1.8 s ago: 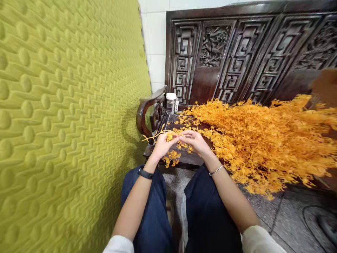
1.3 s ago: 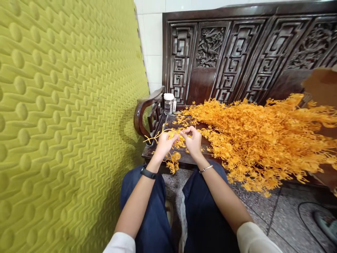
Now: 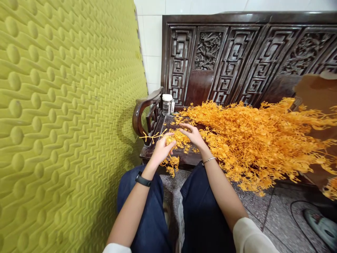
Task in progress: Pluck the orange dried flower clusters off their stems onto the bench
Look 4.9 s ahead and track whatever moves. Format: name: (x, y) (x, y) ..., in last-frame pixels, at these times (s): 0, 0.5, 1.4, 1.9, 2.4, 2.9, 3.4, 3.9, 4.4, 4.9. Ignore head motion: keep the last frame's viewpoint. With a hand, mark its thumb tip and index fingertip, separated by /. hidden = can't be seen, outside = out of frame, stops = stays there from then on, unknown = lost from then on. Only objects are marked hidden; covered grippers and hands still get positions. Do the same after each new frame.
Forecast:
orange dried flower sprig: (167, 148) (166, 148) (173, 156) (173, 154) (168, 152) (169, 150) (165, 147) (165, 147) (172, 151) (166, 153)
left hand: (177, 142)/(175, 135) (175, 147)/(174, 139) (178, 140)/(173, 144) (186, 133)/(181, 140) (174, 135)/(172, 136) (171, 136)/(169, 132) (168, 135)/(165, 128) (169, 136)/(168, 132) (177, 142)/(173, 137) (176, 140)/(173, 145)
right hand: (180, 131)/(178, 125) (175, 138)/(174, 137) (175, 136)/(179, 136) (185, 130)/(186, 131) (203, 120)/(208, 122) (187, 127)/(191, 119) (172, 146)/(173, 142) (170, 142)/(174, 138) (175, 138)/(174, 136) (176, 134)/(173, 133)

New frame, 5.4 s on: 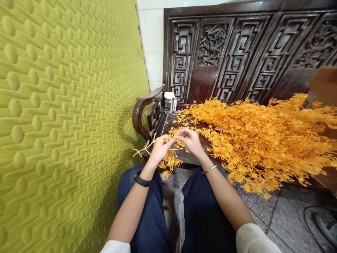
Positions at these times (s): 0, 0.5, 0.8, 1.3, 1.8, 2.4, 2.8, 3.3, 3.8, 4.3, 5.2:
orange dried flower sprig: (165, 153) (164, 152) (157, 151) (158, 148) (160, 151) (171, 140) (177, 133) (177, 132) (204, 122) (178, 128) (174, 141)
left hand: (177, 139)/(172, 144) (177, 140)/(171, 145) (167, 137)/(167, 140) (165, 135)/(167, 135) (165, 136)/(170, 125) (171, 140)/(169, 138) (167, 139)/(163, 135) (158, 135)/(155, 133) (154, 133)/(150, 130) (167, 140)/(167, 140) (168, 150)/(164, 142)
right hand: (175, 136)/(178, 137) (189, 123)/(188, 127) (193, 121)/(193, 115) (173, 137)/(173, 142) (166, 151)/(164, 144) (178, 134)/(180, 133) (182, 130)/(184, 130) (184, 137)/(185, 125) (215, 122)/(216, 121) (192, 130)/(194, 125) (188, 145)/(194, 141)

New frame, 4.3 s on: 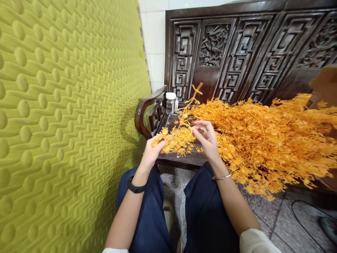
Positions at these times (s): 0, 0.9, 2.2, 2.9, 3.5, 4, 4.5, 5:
orange dried flower sprig: (180, 128) (176, 142) (207, 132) (181, 142) (168, 134) (178, 124) (192, 153) (189, 158)
left hand: (169, 140)/(169, 140) (170, 150)/(166, 142) (164, 141)/(165, 137) (174, 144)/(169, 134) (159, 134)/(153, 136) (173, 145)/(171, 133) (164, 140)/(166, 144) (191, 150)/(180, 140)
right hand: (194, 131)/(196, 125) (191, 146)/(196, 141) (214, 121)/(198, 129) (190, 132)/(184, 134) (197, 128)/(187, 124) (190, 133)/(193, 124) (192, 135)/(192, 137) (183, 145)/(186, 148)

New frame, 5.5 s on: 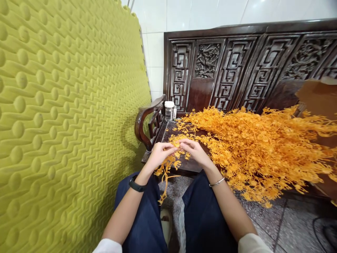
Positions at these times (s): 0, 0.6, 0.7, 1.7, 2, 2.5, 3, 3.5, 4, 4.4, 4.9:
orange dried flower sprig: (168, 165) (167, 187) (167, 186) (174, 170) (174, 165) (174, 164) (172, 165) (172, 164) (171, 161) (161, 171) (163, 174)
left hand: (178, 148)/(175, 155) (178, 156)/(175, 164) (176, 157)/(175, 165) (167, 150)/(169, 151) (175, 165)/(174, 168) (113, 143)/(111, 142) (109, 150)/(103, 150) (161, 152)/(161, 150) (167, 152)/(163, 152) (168, 152)/(168, 148) (173, 152)/(172, 157)
right hand: (179, 146)/(177, 144) (205, 128)/(205, 132) (203, 130)/(204, 133) (170, 154)/(171, 156) (175, 149)/(179, 154) (171, 152)/(178, 158) (171, 152)/(177, 157) (168, 155)/(176, 159) (173, 151)/(174, 145) (168, 157)/(167, 153) (172, 149)/(176, 151)

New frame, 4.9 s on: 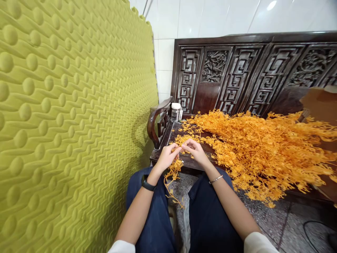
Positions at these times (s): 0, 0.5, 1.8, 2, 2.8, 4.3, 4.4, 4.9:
orange dried flower sprig: (173, 169) (173, 167) (174, 148) (176, 146) (158, 151) (169, 160) (170, 159) (163, 152)
left hand: (183, 149)/(181, 154) (180, 145)/(179, 148) (174, 132)/(173, 137) (172, 134)/(170, 140) (162, 134)/(162, 138) (173, 141)/(174, 144) (173, 141)/(175, 144) (163, 131)/(165, 132)
right hand: (182, 147)/(185, 148) (201, 134)/(207, 134) (177, 128)/(179, 131) (181, 127)/(184, 132) (186, 132)/(189, 131) (168, 158)/(164, 158) (163, 168)/(157, 168) (180, 140)/(179, 136)

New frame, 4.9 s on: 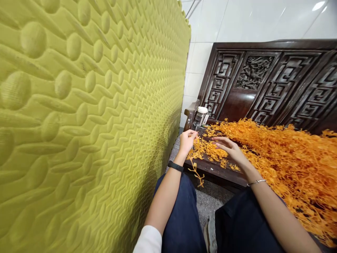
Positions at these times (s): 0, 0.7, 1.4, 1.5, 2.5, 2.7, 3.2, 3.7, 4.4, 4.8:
orange dried flower sprig: (196, 155) (202, 160) (209, 152) (210, 153) (216, 162) (219, 162) (212, 148) (206, 153) (213, 152) (214, 146)
left hand: (197, 133)/(199, 134) (207, 145)/(207, 144) (208, 142)/(204, 136) (210, 147)/(206, 137) (216, 144)/(211, 149) (217, 144)/(210, 150) (209, 137)/(205, 140) (213, 147)/(209, 143) (213, 142)/(210, 147) (212, 138)/(207, 141)
right hand: (217, 144)/(214, 140) (210, 139)/(211, 141) (219, 139)/(218, 134) (214, 143)/(212, 138) (219, 138)/(216, 137) (238, 132)/(236, 132) (223, 140)/(221, 135) (213, 145)/(214, 146) (219, 134)/(220, 137) (239, 132)/(241, 134)

